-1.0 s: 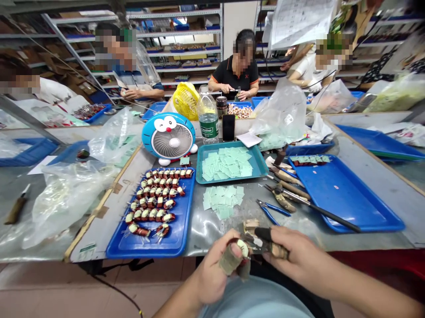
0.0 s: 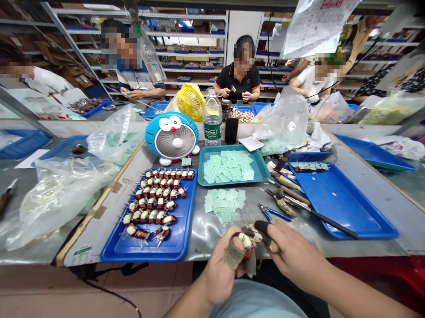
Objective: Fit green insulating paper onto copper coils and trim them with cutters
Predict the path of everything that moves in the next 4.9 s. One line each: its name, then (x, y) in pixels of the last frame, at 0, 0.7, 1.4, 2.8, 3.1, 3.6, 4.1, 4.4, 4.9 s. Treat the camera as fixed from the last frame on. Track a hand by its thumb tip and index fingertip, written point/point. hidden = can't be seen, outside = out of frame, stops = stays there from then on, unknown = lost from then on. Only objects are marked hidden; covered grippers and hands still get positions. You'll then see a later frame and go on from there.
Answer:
copper wire coil: (246, 244) (251, 237) (248, 238) (245, 244) (249, 257) (259, 271) (255, 239) (262, 249) (266, 251)
pliers with worn wrapped handles: (267, 240) (277, 243) (279, 239) (280, 243) (285, 248) (285, 253) (284, 259) (289, 257) (294, 250)
left hand: (238, 240)/(249, 251) (257, 247)/(255, 239) (258, 249)/(257, 238) (253, 254)/(253, 247) (251, 262)/(259, 265) (260, 270)/(266, 274) (262, 252)/(256, 226) (277, 272)/(258, 240) (263, 252)/(269, 253)
right hand: (276, 242)/(272, 245) (283, 246)/(279, 244) (288, 249)/(284, 250) (291, 245)/(287, 246) (289, 244)/(284, 244) (288, 244)/(280, 243) (281, 271)/(290, 274) (292, 261)/(292, 259) (300, 248)/(300, 254)

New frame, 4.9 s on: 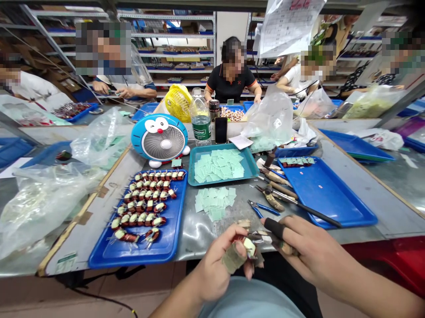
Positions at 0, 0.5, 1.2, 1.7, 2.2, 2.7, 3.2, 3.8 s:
copper wire coil: (247, 246) (246, 258) (234, 236) (241, 237) (238, 232) (243, 236) (243, 244) (251, 262)
pliers with worn wrapped handles: (278, 243) (278, 236) (271, 241) (270, 245) (274, 233) (270, 238) (277, 243) (278, 246)
left hand: (242, 247)/(251, 247) (235, 247)/(249, 257) (236, 247)/(241, 239) (250, 249)/(247, 229) (238, 238)/(246, 235) (249, 248)/(250, 239) (237, 245)/(249, 247) (245, 258)/(255, 262)
right hand: (282, 241)/(283, 246) (284, 232)/(283, 239) (272, 243)/(270, 243) (272, 249)/(274, 253) (281, 237)/(283, 240) (278, 239)/(277, 242) (283, 237)/(276, 237) (283, 235)/(272, 233)

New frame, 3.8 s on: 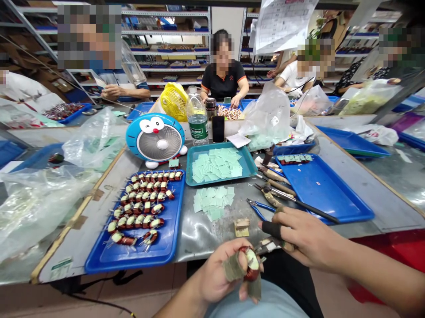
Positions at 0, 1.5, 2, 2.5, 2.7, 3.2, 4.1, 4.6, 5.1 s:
copper wire coil: (250, 262) (213, 218) (221, 219) (230, 215) (233, 213) (248, 230) (260, 235) (271, 242) (272, 249)
pliers with worn wrapped handles: (278, 245) (249, 208) (265, 218) (266, 229) (276, 225) (287, 226) (300, 233) (307, 236) (306, 238)
green insulating paper square: hidden (230, 213) (240, 221) (254, 224) (262, 223) (268, 224) (277, 233) (284, 238) (282, 241)
left hand: (245, 258)/(255, 262) (204, 219)/(215, 214) (219, 219)/(226, 216) unknown
right hand: (282, 234)/(271, 232) (235, 213)/(232, 201) (255, 234)/(240, 219) (263, 223)/(248, 221) (268, 220)/(254, 218) (269, 231)/(264, 214) (281, 238)/(270, 227) (286, 246)/(276, 229) (283, 251)/(276, 233)

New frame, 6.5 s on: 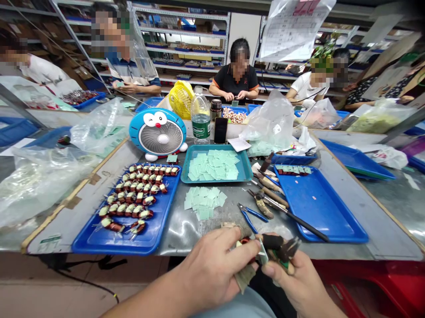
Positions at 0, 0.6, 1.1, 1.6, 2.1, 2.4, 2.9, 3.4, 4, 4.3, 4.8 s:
copper wire coil: (248, 247) (245, 242) (246, 249) (245, 247) (249, 246) (252, 246) (252, 248) (256, 248) (262, 259) (250, 246) (246, 242)
pliers with worn wrapped handles: (284, 255) (278, 252) (277, 247) (279, 250) (284, 253) (285, 260) (290, 264) (288, 261) (292, 268) (283, 268) (277, 266)
green insulating paper square: (262, 253) (258, 249) (258, 248) (261, 246) (265, 249) (267, 252) (268, 255) (269, 254) (274, 255) (263, 254) (260, 254)
left hand: (255, 267)/(260, 247) (251, 263)/(257, 241) (253, 263)/(256, 245) (255, 265)/(257, 239) (265, 275)/(266, 261) (269, 281)/(266, 257) (266, 281)/(268, 248) (270, 280)/(265, 255) (277, 285)/(273, 250) (259, 245)/(258, 249) (254, 241)/(254, 245)
right hand: (261, 266)/(253, 241) (258, 260)/(251, 239) (259, 259)/(251, 237) (258, 256)/(254, 232) (263, 262)/(256, 236) (264, 264)/(260, 238) (265, 270)/(262, 240) (267, 268)/(262, 241) (268, 265)/(268, 238) (263, 265)/(264, 242) (264, 261)/(260, 241)

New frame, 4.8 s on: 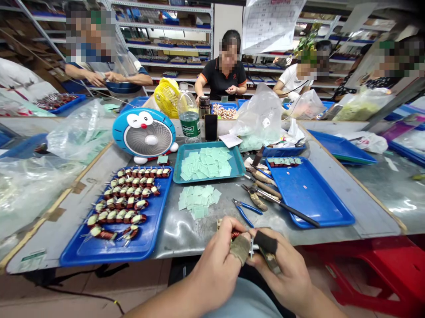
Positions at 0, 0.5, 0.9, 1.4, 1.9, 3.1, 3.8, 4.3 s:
copper wire coil: (239, 238) (238, 242) (243, 239) (238, 237) (233, 235) (225, 240) (217, 230) (226, 227)
pliers with worn wrapped handles: (269, 257) (265, 259) (276, 261) (271, 253) (264, 251) (253, 242) (258, 246) (247, 229)
green insulating paper square: (252, 247) (249, 250) (255, 246) (251, 245) (243, 240) (235, 239) (225, 225) (233, 221)
left hand: (246, 235)/(247, 239) (239, 251)/(245, 247) (250, 244)/(251, 241) (244, 233)/(246, 230) (236, 229)/(239, 246) (226, 233)/(234, 247) (219, 224)/(225, 228) (226, 238)/(228, 217)
right hand: (256, 254)/(252, 235) (252, 259)/(247, 239) (258, 255)/(254, 235) (253, 256)/(248, 235) (246, 250)/(245, 231) (235, 248)/(232, 230) (244, 248)/(242, 237) (230, 231)/(230, 218)

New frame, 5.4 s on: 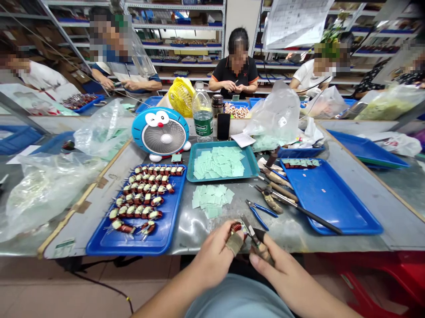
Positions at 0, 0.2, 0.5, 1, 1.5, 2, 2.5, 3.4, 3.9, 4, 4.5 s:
copper wire coil: (236, 229) (237, 229) (236, 233) (232, 229) (235, 231) (236, 225) (233, 224) (237, 226) (238, 238) (239, 238) (241, 236)
pliers with worn wrapped handles: (256, 242) (256, 240) (255, 248) (248, 236) (254, 244) (252, 238) (250, 236) (263, 245) (270, 250) (277, 244) (271, 239)
left hand: (242, 232)/(245, 231) (243, 230)/(247, 232) (244, 235)/(242, 242) (227, 226)/(234, 237) (238, 229)/(239, 243) (240, 223)/(240, 234) (238, 223)/(237, 233) (239, 235)/(236, 217) (249, 252)/(249, 226) (251, 253)/(250, 225) (254, 252)/(250, 225)
right hand: (250, 256)/(248, 246) (249, 256)/(250, 252) (247, 259)/(250, 258) (241, 252)/(243, 249) (251, 274)/(253, 271) (253, 260)/(251, 257) (251, 252)/(249, 249) (261, 254)/(256, 226) (272, 252)/(260, 228) (273, 249)/(264, 223) (276, 240)/(265, 219)

